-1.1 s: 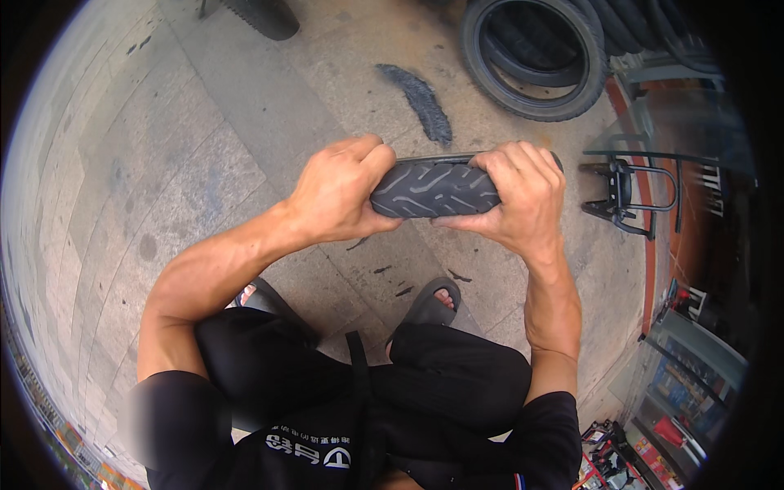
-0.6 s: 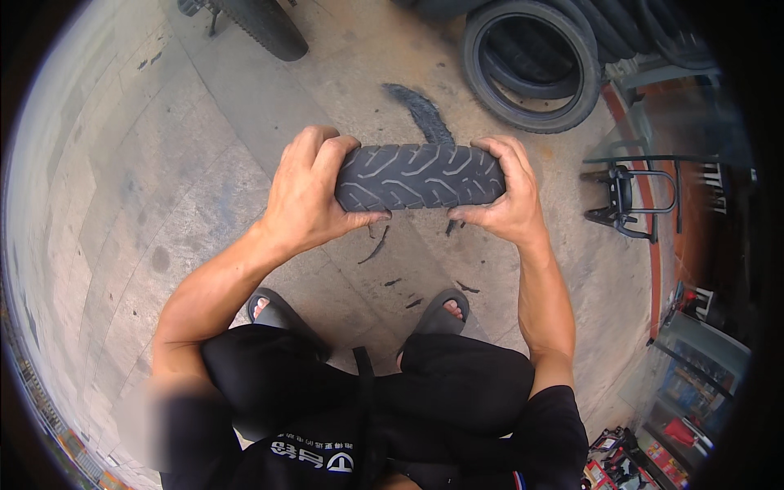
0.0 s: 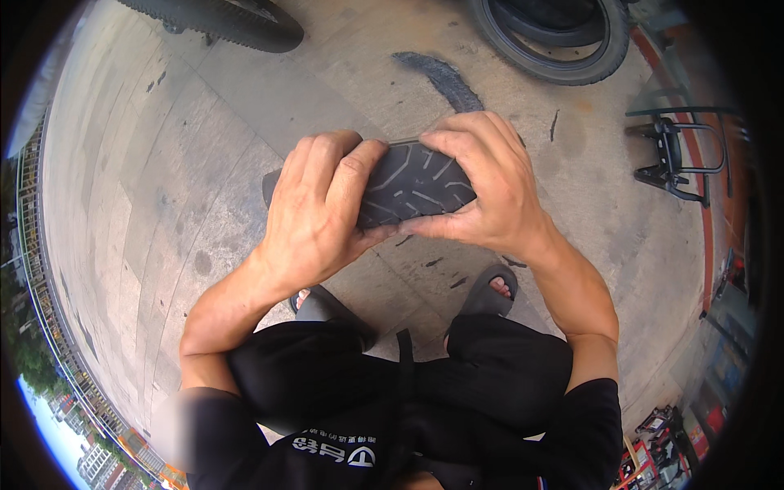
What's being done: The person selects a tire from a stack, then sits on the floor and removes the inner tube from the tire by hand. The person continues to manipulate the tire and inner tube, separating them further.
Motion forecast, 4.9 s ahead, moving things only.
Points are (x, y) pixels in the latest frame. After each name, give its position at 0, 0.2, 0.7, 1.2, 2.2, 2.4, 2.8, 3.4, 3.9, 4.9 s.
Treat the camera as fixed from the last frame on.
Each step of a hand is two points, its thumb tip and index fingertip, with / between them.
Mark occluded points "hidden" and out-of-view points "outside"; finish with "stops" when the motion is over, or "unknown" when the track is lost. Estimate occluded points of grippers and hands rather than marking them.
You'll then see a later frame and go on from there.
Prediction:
black treaded scooter tire: (407, 184) (407, 183) (404, 182) (417, 163) (423, 162) (425, 165) (429, 164) (438, 133) (431, 147) (422, 92)
left hand: (387, 227)/(383, 145) (382, 228)/(390, 152) (373, 224)/(387, 169) (382, 213)/(362, 118) (408, 185)/(390, 142) (411, 189)/(390, 149) (411, 186)/(398, 146) (401, 186)/(365, 105) (410, 178)/(393, 127) (390, 132)/(343, 66)
right hand: (415, 225)/(430, 144) (418, 226)/(435, 158) (413, 225)/(435, 175) (445, 200)/(463, 116) (422, 198)/(462, 132) (424, 201)/(463, 138) (429, 200)/(466, 139) (471, 166)/(493, 77) (431, 184)/(458, 109) (480, 124)/(500, 77)

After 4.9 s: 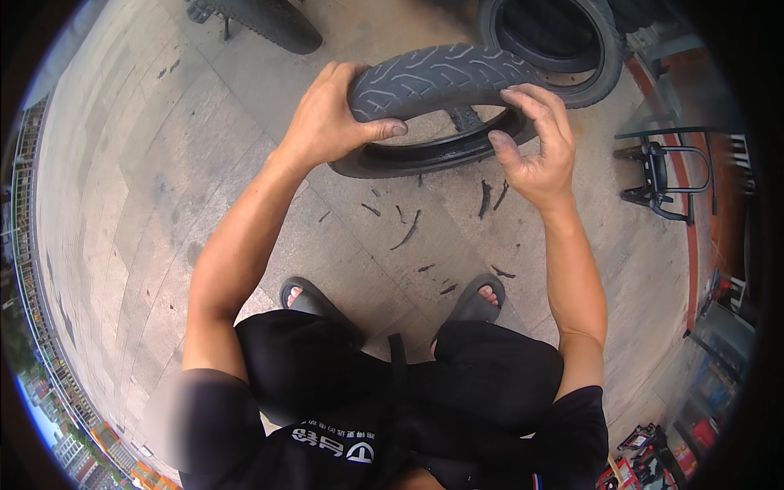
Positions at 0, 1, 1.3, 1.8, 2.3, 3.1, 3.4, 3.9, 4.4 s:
black treaded scooter tire: (435, 100) (398, 144) (407, 146) (423, 147) (439, 152) (431, 148) (420, 145) (441, 155) (436, 149)
left hand: (402, 134)/(364, 71) (399, 93)/(343, 80) (416, 100)/(354, 92) (445, 107)/(382, 88) (480, 108)/(412, 75) (453, 86)/(383, 71) (433, 80)/(364, 73) (458, 128)/(407, 82) (437, 127)/(393, 75)
right hand: (484, 131)/(504, 92) (456, 145)/(446, 137) (455, 141)/(449, 137) (467, 182)/(472, 180) (462, 137)/(469, 134) (447, 153)/(451, 156) (475, 184)/(473, 171) (466, 147)/(463, 148) (410, 206)/(403, 197)

